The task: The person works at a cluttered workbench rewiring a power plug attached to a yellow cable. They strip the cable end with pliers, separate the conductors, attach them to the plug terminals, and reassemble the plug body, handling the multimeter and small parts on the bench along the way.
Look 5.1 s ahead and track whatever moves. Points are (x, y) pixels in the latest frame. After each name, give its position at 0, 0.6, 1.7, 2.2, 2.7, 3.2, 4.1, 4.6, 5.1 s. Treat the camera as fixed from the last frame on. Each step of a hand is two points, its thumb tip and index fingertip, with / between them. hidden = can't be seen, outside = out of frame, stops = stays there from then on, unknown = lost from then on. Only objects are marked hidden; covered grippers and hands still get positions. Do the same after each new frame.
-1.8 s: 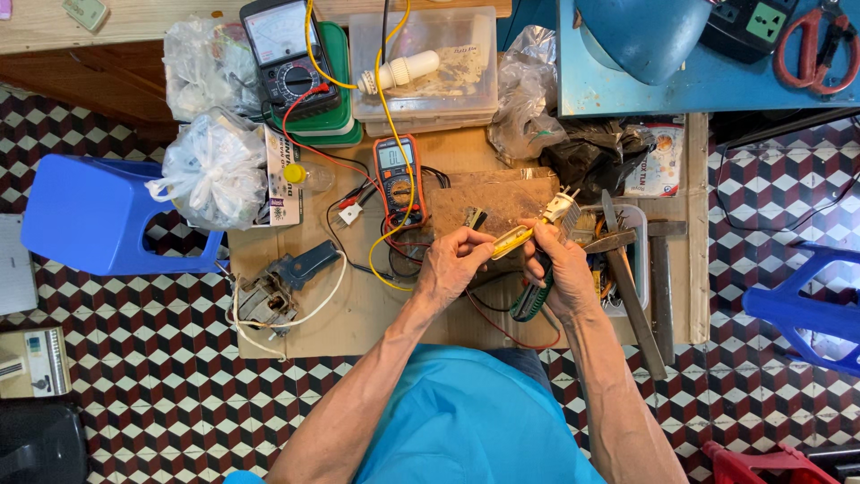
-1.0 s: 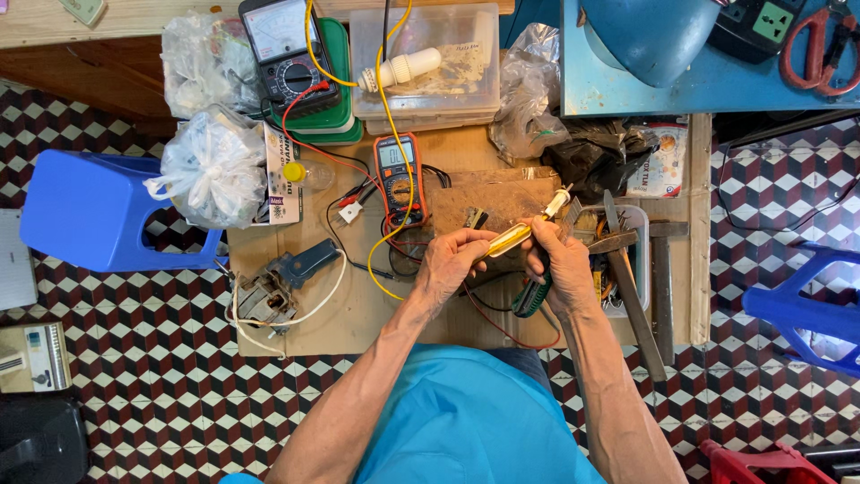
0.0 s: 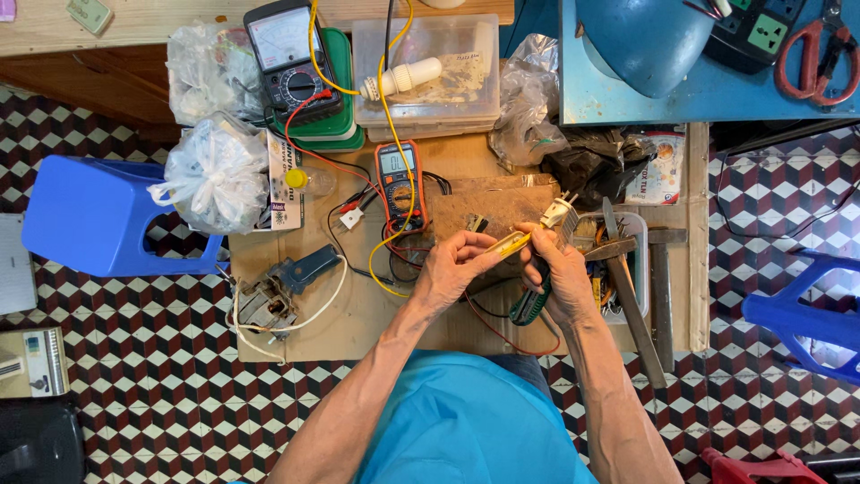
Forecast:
yellow cable with white plug: (539, 226) (532, 218) (535, 212) (534, 214) (532, 212) (535, 212) (522, 215) (534, 219) (529, 218)
green utility knife: (532, 298) (531, 292) (533, 286) (532, 286) (531, 285) (529, 285) (550, 276) (537, 273) (537, 274)
cream switch housing half: (508, 247) (502, 239) (497, 235) (495, 237) (488, 240) hidden hidden hidden hidden
left hand: (494, 256)/(493, 244) (491, 249)/(492, 236) (492, 242)/(490, 234) (492, 244)/(490, 235) (492, 241)/(491, 223) (503, 230)/(515, 229) (505, 235)/(510, 226) (514, 244)/(520, 227) (517, 241)/(520, 225)
right hand: (540, 234)/(519, 228) (531, 224)/(514, 219) (527, 217)/(515, 217) (527, 220)/(514, 218) (527, 218)/(516, 219) (534, 214)/(522, 222) (560, 245)/(556, 223) (527, 261)/(530, 224) (528, 259)/(527, 228)

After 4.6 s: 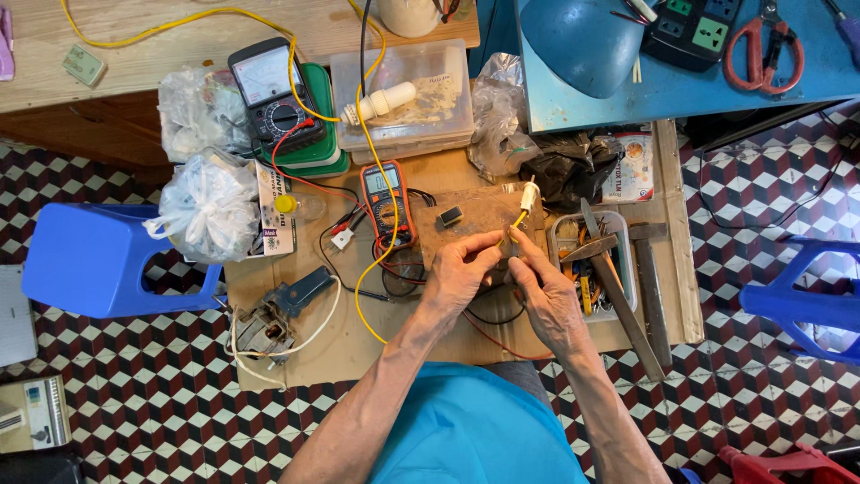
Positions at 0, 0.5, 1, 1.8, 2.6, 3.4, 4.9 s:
yellow cable with white plug: (516, 223) (511, 222) (506, 242) (439, 264) (525, 197) (505, 211) (516, 218)
green utility knife: (524, 276) (524, 275) (509, 312) (484, 374) (596, 305) (526, 254) (551, 268)
cream switch cover with slot: (505, 242) (503, 238) (566, 200) hidden (629, 39) stops
left hand: (499, 249)/(505, 233) (502, 245)/(504, 230) (485, 257)/(486, 242) (445, 288)/(448, 269) (514, 221)/(523, 207) (490, 230)/(503, 216) (502, 240)/(514, 225)
right hand: (513, 264)/(513, 229) (513, 262)/(510, 232) (565, 225)/(578, 196) (457, 304)/(450, 310) (587, 251)/(569, 216) (515, 248)/(513, 212) (537, 260)/(537, 222)

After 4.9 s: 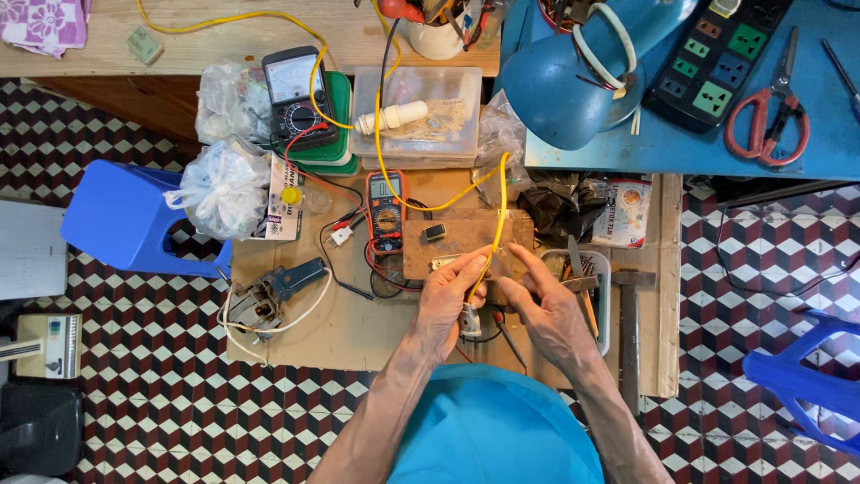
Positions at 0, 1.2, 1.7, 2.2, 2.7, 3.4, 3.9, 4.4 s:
yellow cable with white plug: (496, 242) (519, 273) (499, 262) (501, 260) (505, 260) (509, 265) stops
green utility knife: (521, 296) hidden (504, 301) (504, 302) hidden hidden hidden (545, 344)
left hand: (478, 261)/(495, 248) (499, 291)/(515, 277) (479, 274)/(499, 261) (480, 276)/(500, 263) (483, 278)/(503, 267) (491, 286)/(510, 275) stops
right hand: (508, 286)/(517, 250) (530, 262)/(526, 244) (500, 300)/(507, 260) (501, 303)/(508, 263) (504, 298)/(509, 263) (511, 296)/(510, 267) (517, 287)/(510, 274) (525, 281)/(513, 272)

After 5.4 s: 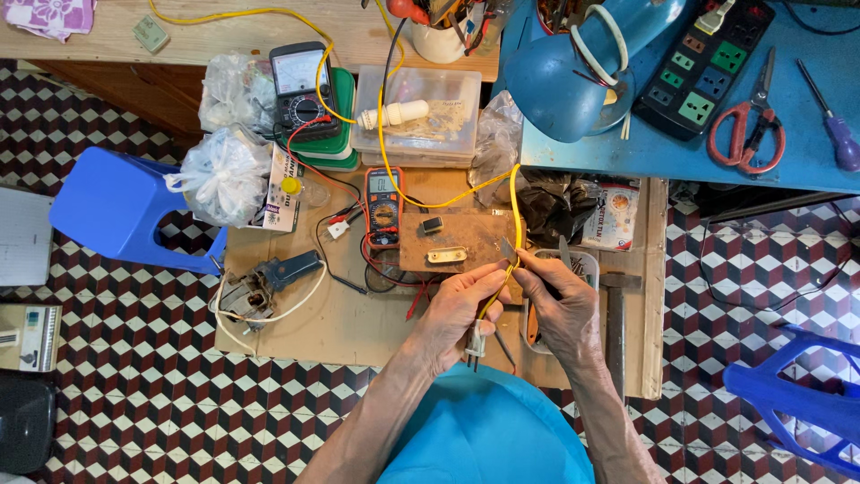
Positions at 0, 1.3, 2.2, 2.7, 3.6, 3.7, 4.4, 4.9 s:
yellow cable with white plug: (512, 265) (472, 250) (473, 250) (473, 250) (476, 230) (485, 223) (509, 206) (507, 212)
green utility knife: (544, 282) (489, 309) (494, 310) (495, 310) (502, 294) (502, 294) (512, 269) (506, 279)
left hand: (496, 273)/(513, 265) (433, 257)/(431, 250) (431, 257)/(428, 253) (431, 259)/(430, 252) (459, 242)/(468, 243) (466, 237)/(475, 239) (497, 219)/(496, 219) (494, 220)/(494, 226)
right hand: (518, 277)/(518, 254) (494, 244)/(494, 255) (491, 240)/(491, 254) (490, 240)/(489, 253) (501, 229)/(493, 229) (498, 231)/(492, 222) (515, 212)/(503, 213) (512, 219)/(504, 220)

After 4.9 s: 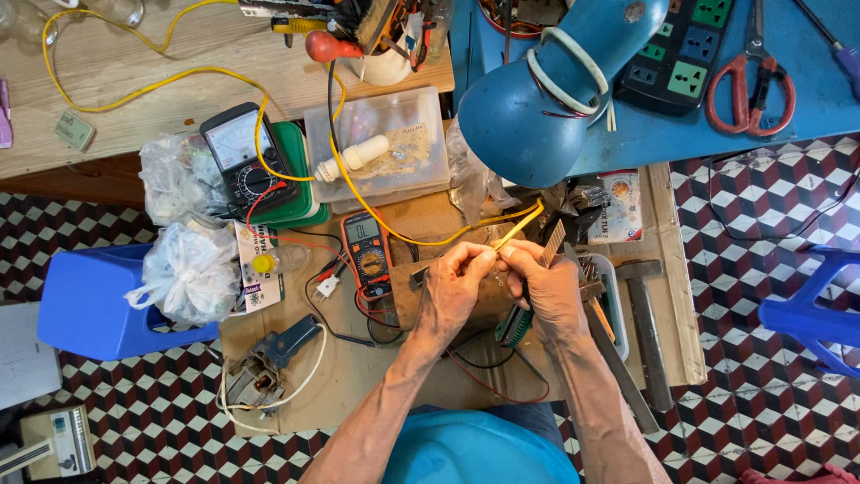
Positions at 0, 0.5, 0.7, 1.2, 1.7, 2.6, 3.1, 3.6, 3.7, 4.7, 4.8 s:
yellow cable with white plug: (503, 242) (501, 261) (496, 258) (491, 272) (509, 276) (526, 271) (520, 272) (475, 275) (463, 272) (399, 276) (396, 276)
green utility knife: (520, 316) (525, 329) (521, 332) (512, 339) (520, 371) (557, 372) (535, 303) (581, 407) (557, 419) (510, 325) (510, 325)
wooden-handled hammer: (607, 350) (607, 350) (607, 350) (607, 350) (607, 350) (607, 350) (607, 350) (607, 350) (607, 350) (672, 326) (673, 323)
left hand: (491, 254)/(493, 258) (488, 277)/(497, 280) (482, 272)/(484, 266) (473, 276)/(487, 290) (494, 283)/(495, 284) (520, 289)/(526, 285) (514, 290)/(510, 282) (476, 278)/(481, 282) (466, 274)/(472, 278) (403, 284)/(410, 277) (400, 284)/(406, 278)
right hand: (511, 249)/(502, 251) (516, 255)/(510, 260) (506, 261)/(499, 264) (503, 272)/(495, 276) (507, 292)/(504, 294) (519, 302)/(514, 305) (523, 296)/(532, 289) (565, 326)/(562, 330) (535, 341)/(535, 343) (645, 337)/(659, 337) (647, 329)/(663, 326)

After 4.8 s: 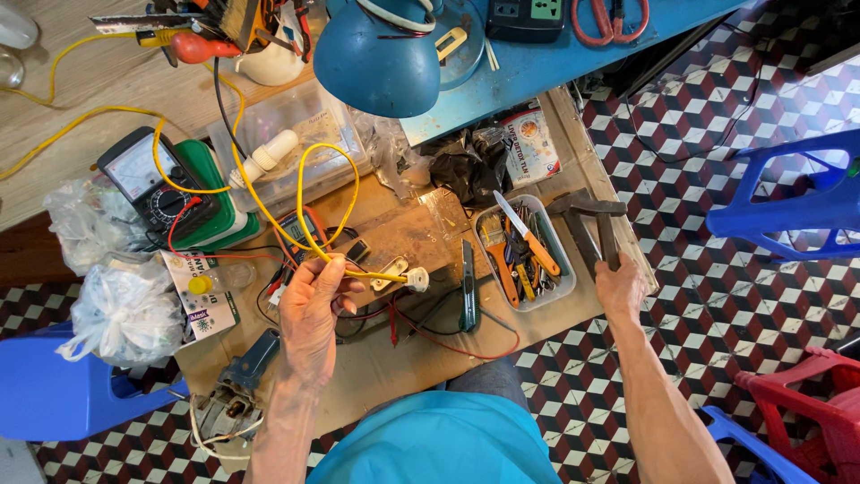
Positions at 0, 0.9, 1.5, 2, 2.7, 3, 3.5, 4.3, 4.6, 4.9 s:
yellow cable with white plug: (331, 259) (379, 272) (384, 279) (392, 280) (396, 274) (393, 265) (380, 252) (380, 242) (386, 244) (384, 251)
wooden-handled hammer: (606, 238) (576, 283) stops
orange-handled knife: (527, 234) (572, 236) (578, 257) stops
orange-handled pliers: hidden hidden hidden (533, 217) (536, 264) (528, 260) (477, 265) (463, 265) (461, 265) (464, 278)
left hand: (335, 266)/(342, 260) (387, 280)/(393, 280) (391, 286)/(397, 288) (398, 287)/(404, 286) (405, 283)/(412, 283) (397, 273)/(404, 262) (387, 259)/(385, 243) (388, 244)/(394, 237) (389, 247)/(394, 240) (391, 253)/(396, 243)
right hand: (599, 258)/(613, 252) (564, 221)/(570, 211) (508, 208)/(526, 207) (546, 207)/(543, 210) (556, 274)/(564, 264) (540, 257)/(551, 249) (476, 283)/(478, 282) (472, 281)/(488, 278) (472, 278)/(481, 276) (453, 292)/(474, 300)

